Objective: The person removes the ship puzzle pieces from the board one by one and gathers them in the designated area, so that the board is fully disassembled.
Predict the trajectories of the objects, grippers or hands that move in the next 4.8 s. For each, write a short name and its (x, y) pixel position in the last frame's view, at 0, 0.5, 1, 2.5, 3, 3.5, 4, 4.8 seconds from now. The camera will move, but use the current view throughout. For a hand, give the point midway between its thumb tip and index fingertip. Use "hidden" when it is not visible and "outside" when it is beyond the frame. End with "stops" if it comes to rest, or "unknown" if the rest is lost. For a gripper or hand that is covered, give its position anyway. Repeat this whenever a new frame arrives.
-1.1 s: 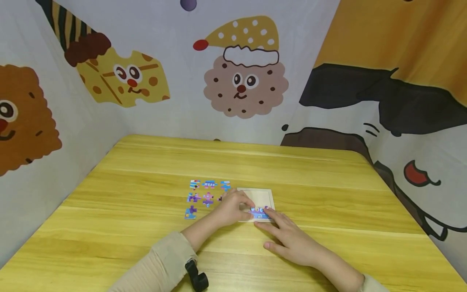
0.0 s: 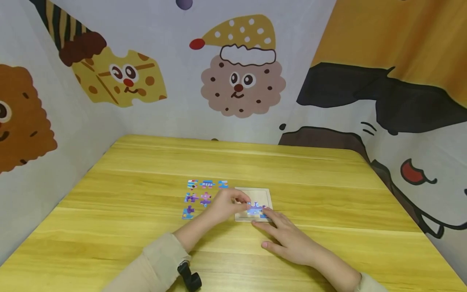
blue and purple puzzle edge piece: (254, 209) (249, 204) (230, 204) (208, 214) stops
left hand: (252, 206) (246, 202) (228, 203) (206, 213) stops

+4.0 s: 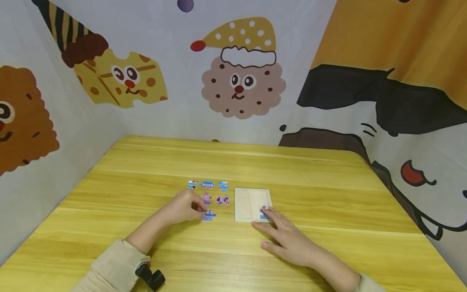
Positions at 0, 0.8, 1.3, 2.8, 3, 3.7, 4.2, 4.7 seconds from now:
left hand: (206, 217) (208, 215) (219, 210) (265, 211) (267, 211) (269, 213) (269, 212) (268, 210)
right hand: (260, 235) (266, 233) (269, 233) unknown

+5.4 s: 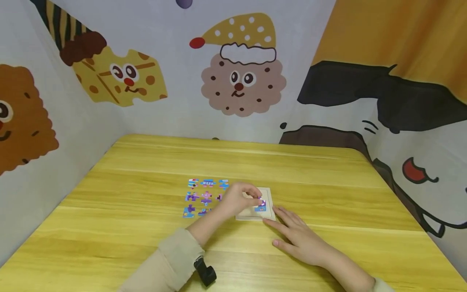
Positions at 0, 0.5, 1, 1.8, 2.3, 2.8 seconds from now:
blue puzzle corner piece with purple lifebuoy: (260, 206) (248, 207) (231, 211) (226, 215) (226, 214) hidden
left hand: (264, 201) (251, 201) (234, 206) (229, 211) (230, 211) unknown

